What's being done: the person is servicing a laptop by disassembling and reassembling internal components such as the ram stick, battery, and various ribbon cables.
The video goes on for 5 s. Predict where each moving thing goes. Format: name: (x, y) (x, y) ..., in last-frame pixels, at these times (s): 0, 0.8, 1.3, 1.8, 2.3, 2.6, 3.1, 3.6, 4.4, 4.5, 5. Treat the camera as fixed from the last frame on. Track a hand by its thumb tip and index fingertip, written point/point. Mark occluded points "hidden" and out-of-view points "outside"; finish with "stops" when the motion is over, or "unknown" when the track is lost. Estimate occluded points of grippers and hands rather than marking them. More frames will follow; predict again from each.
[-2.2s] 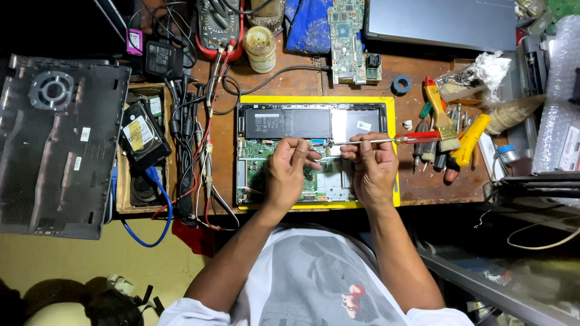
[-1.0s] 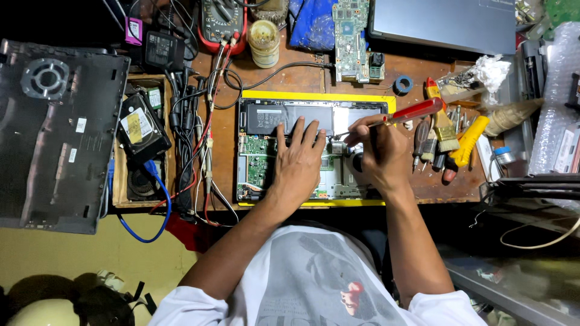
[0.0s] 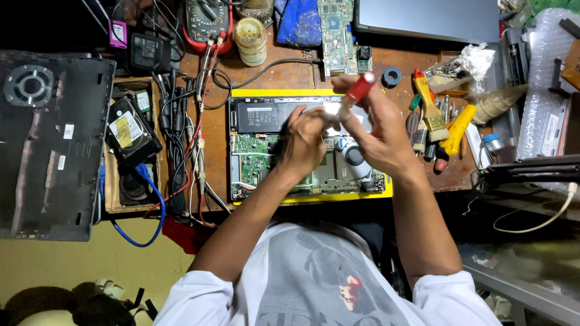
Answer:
red-handled screwdriver: (347, 104) (345, 99) (344, 103) (343, 103) (360, 107) (391, 114) (380, 128) (381, 125) (382, 129) (384, 129) (400, 138)
left hand: (325, 131)/(339, 133) (332, 118)/(340, 124) (329, 120)/(342, 128) (336, 114)/(340, 122) (331, 135)/(335, 111) (323, 149)/(325, 128) (322, 151)/(325, 138) (318, 148)/(332, 147) (303, 151)/(315, 152) (304, 144)/(312, 151) (299, 143)/(305, 154)
right hand: (341, 112)/(337, 83) (340, 99)/(346, 83) (341, 109)/(339, 76) (337, 113)/(337, 73) (350, 101)/(368, 90) (374, 117)/(378, 110) (351, 134)/(354, 130) (348, 135)/(350, 131) (351, 132)/(353, 131) (353, 132)/(355, 131) (353, 139)/(357, 138)

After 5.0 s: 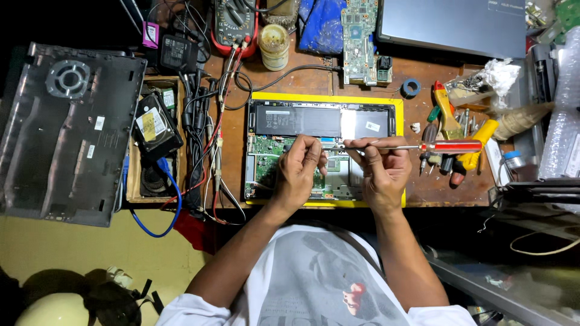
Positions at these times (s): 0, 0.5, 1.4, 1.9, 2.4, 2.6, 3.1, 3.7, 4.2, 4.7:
red-handled screwdriver: (417, 147) (410, 143) (290, 106) (275, 104) (273, 106) (255, 101) (264, 105) (260, 105) (267, 100) (258, 109)
left hand: (315, 146)/(321, 157) (309, 148)/(312, 157) (258, 125)/(255, 111) (252, 125)/(253, 115) (266, 129)/(262, 134) (264, 127)/(266, 128) (261, 119)/(268, 127) (258, 121)/(262, 133) (264, 123)/(272, 130) (251, 129)/(265, 143)
right hand: (370, 145)/(374, 145) (358, 143)/(362, 144) (268, 124)/(263, 129) (263, 126)/(262, 128) (252, 136)/(270, 119) (241, 129)/(226, 93) (246, 114)/(256, 90) (237, 119)/(239, 88) (247, 105)/(273, 96) (261, 116)/(267, 109)

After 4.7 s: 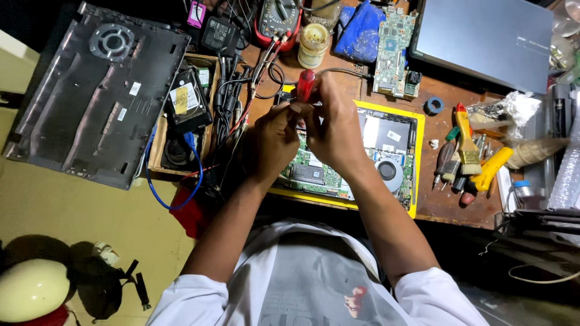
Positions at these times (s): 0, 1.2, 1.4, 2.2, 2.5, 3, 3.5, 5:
red-handled screwdriver: (303, 95) (409, 147) (408, 149) (406, 150) (406, 152) (409, 152) (411, 151) (337, 62)
left hand: (293, 113)/(304, 129) (354, 156)/(351, 141) (353, 155)/(349, 141) (338, 152)/(339, 153) (326, 145)/(334, 150) (335, 149)/(339, 155) (334, 148)/(337, 154) (307, 113)/(306, 103)
right hand: (303, 103)/(312, 96) (377, 148)/(375, 146) (377, 148)/(375, 146) (374, 151)/(374, 149) (378, 151)/(376, 149) (380, 151)/(379, 150) (378, 148)/(375, 149) (317, 82)/(329, 91)

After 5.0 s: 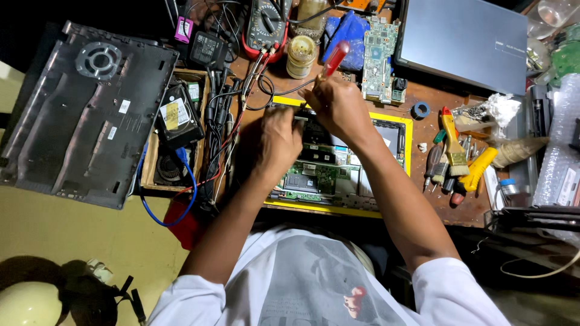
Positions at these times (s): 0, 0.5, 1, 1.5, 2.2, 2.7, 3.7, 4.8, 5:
red-handled screwdriver: (324, 74) (322, 66) (319, 66) (309, 61) (308, 58) (315, 61) (308, 64) (430, 134) (423, 141)
left hand: (298, 123)/(296, 114) (296, 98)/(308, 95) (316, 98)/(310, 84) (303, 87)/(307, 94) (309, 86)/(315, 91) (311, 94)/(320, 92) (306, 89)/(308, 93) (272, 122)/(278, 116) (273, 122)/(279, 117)
right hand: (306, 94)/(319, 102) (297, 82)/(319, 67) (309, 63)/(327, 66) (311, 63)/(303, 42) (306, 66)/(314, 21) (313, 59)/(318, 33) (309, 70)/(320, 67) (425, 165)/(428, 151) (420, 174)/(424, 158)

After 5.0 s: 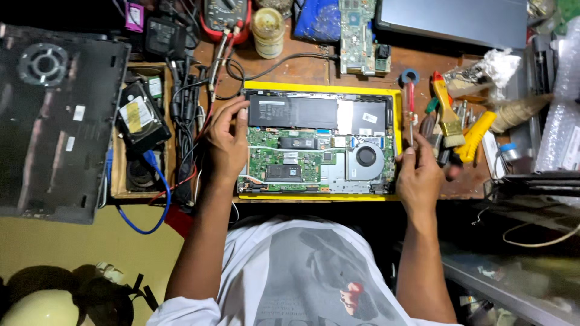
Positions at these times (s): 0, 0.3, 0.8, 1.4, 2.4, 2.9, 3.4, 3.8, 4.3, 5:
red-handled screwdriver: (411, 113) (412, 116) (410, 119) (415, 117) (388, 128) stops
left hand: (242, 112)/(248, 105) (244, 111)/(251, 104) (244, 111)/(251, 105) (245, 111)/(252, 106) (245, 111)/(252, 105) (249, 115)/(253, 110) (257, 125)/(261, 127) (262, 130)/(266, 131) stops
right hand: (411, 150)/(414, 131) (407, 148)/(413, 134) (393, 155)/(410, 138) (410, 148)/(420, 134) (404, 159)/(409, 156) (403, 142)/(407, 139) (288, 133)/(290, 128) (277, 132)/(278, 127) (279, 134)/(278, 129) (282, 132)/(286, 128)

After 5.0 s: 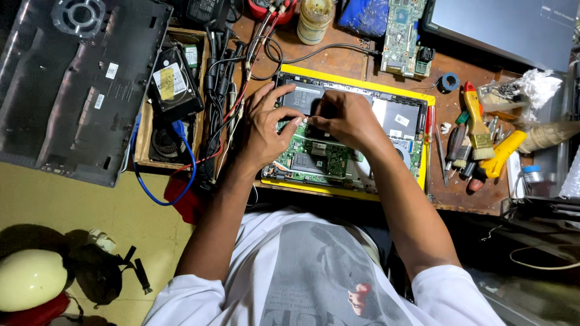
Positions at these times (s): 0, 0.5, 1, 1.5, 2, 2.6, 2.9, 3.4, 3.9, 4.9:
left hand: (298, 118)/(302, 118) (297, 119)/(301, 120) (298, 117)/(302, 119) (291, 113)/(300, 114) (291, 113)/(300, 112) (291, 114)/(299, 111) (290, 113)/(299, 111) (291, 113)/(300, 111) (290, 112)/(299, 109) (283, 107)/(288, 89)

